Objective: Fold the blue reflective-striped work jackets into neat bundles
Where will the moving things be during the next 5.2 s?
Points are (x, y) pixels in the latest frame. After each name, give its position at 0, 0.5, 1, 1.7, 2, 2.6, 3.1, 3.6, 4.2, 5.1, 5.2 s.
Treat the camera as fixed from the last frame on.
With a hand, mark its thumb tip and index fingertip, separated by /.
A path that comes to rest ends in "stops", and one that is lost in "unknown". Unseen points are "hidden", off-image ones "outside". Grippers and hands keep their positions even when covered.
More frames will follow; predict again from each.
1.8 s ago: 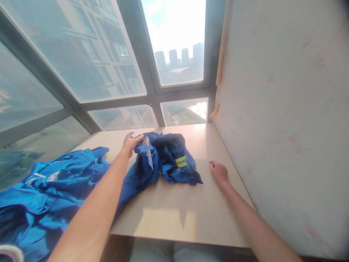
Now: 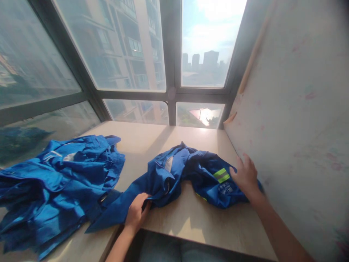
blue work jacket with reflective stripes: (183, 169) (186, 173) (186, 180) (186, 164) (184, 157) (176, 159) (184, 163) (184, 161) (182, 158) (185, 162) (185, 162)
left hand: (150, 201)/(152, 198) (151, 202)/(153, 198) (136, 187)/(139, 191) (174, 173)/(174, 169) (173, 170)/(168, 165) (141, 174)/(141, 167) (176, 195)/(177, 195) (176, 195)/(178, 195) (171, 186)/(173, 187) (159, 182)/(161, 183) (160, 183)/(158, 182)
right hand: (231, 166)/(234, 156) (205, 184)/(198, 175) (218, 180)/(217, 166) (191, 168)/(189, 161) (189, 158)/(186, 154) (187, 161)/(186, 154) (199, 155)/(198, 151) (200, 135)/(200, 136) (207, 165)/(206, 166) (225, 159)/(228, 157) (222, 156)/(225, 154)

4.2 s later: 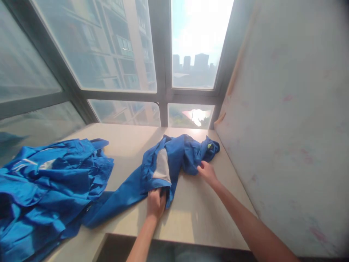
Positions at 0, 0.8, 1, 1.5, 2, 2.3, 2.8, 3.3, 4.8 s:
blue work jacket with reflective stripes: (174, 160) (177, 164) (177, 164) (181, 167) (182, 176) (183, 176) (178, 173) (175, 177) (163, 156)
left hand: (163, 190)/(166, 190) (151, 187)/(153, 187) (152, 188)/(149, 187) (147, 188)/(150, 182) (176, 218)/(179, 207) (179, 209)/(175, 198) (153, 198)/(152, 197) (126, 193)/(129, 188) (162, 175)/(165, 170)
right hand: (199, 166)/(198, 167) (216, 159)/(219, 157) (213, 156)/(216, 154) (235, 163)/(234, 161) (230, 211)/(229, 209) (230, 207)/(231, 205) (226, 181)/(230, 183) (235, 153)/(237, 153) (189, 133)/(189, 135)

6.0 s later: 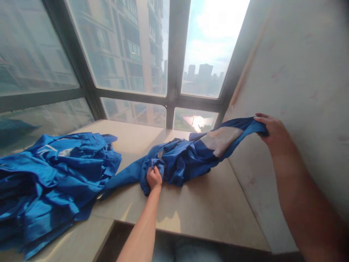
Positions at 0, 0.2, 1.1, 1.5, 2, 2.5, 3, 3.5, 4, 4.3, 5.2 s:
blue work jacket with reflective stripes: (180, 159) (185, 159) (182, 170) (182, 171) (181, 173) (183, 173) stops
left hand: (154, 167)/(158, 169) (156, 166)/(159, 168) (163, 179)/(164, 178) (169, 193)/(173, 187) (182, 205)/(186, 201) (183, 199)/(186, 197) (187, 203)/(189, 204) (190, 197)/(188, 210) (190, 198)/(189, 208) (189, 199)/(189, 209) (193, 202)/(194, 211)

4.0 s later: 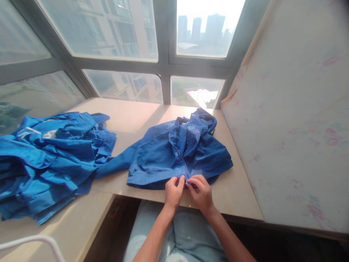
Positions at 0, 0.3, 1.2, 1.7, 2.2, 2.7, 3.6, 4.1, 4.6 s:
left hand: (183, 176)/(183, 185) (183, 177)/(183, 185) (186, 180)/(188, 187) (187, 174)/(188, 182) (187, 175)/(188, 184) (188, 177)/(187, 189) (187, 178)/(190, 186) (186, 178)/(187, 190) (185, 181)/(187, 192)

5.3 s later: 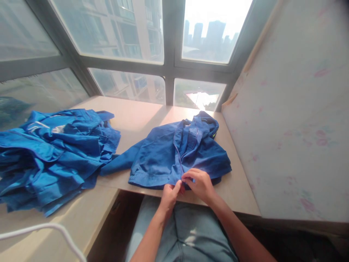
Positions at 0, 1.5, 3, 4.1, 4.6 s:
blue work jacket with reflective stripes: (179, 153) (178, 155) (176, 162) (176, 172) (180, 174)
left hand: (184, 180)/(184, 191) (183, 184)/(183, 190) (185, 207)/(180, 224) (182, 156)/(182, 157) (191, 165)/(192, 167)
right hand: (185, 178)/(182, 181) (184, 182)/(183, 185) (193, 119)/(189, 121) (187, 134)/(186, 136) (196, 137)/(196, 141)

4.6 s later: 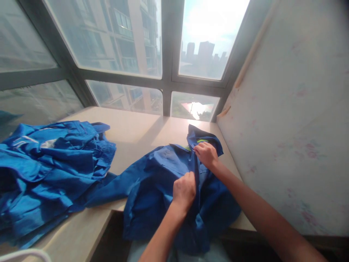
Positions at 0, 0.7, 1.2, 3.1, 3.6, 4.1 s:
blue work jacket with reflective stripes: (180, 189) (179, 181) (178, 182) (179, 156) (179, 151) (180, 152)
left hand: (192, 178)/(193, 180) (178, 185)/(180, 181) (181, 178)/(180, 174) unknown
right hand: (195, 149)/(196, 152) (195, 121)/(194, 126) (193, 144)/(189, 144) (230, 91)/(233, 86) (213, 139)/(215, 131) (227, 175)/(227, 165)

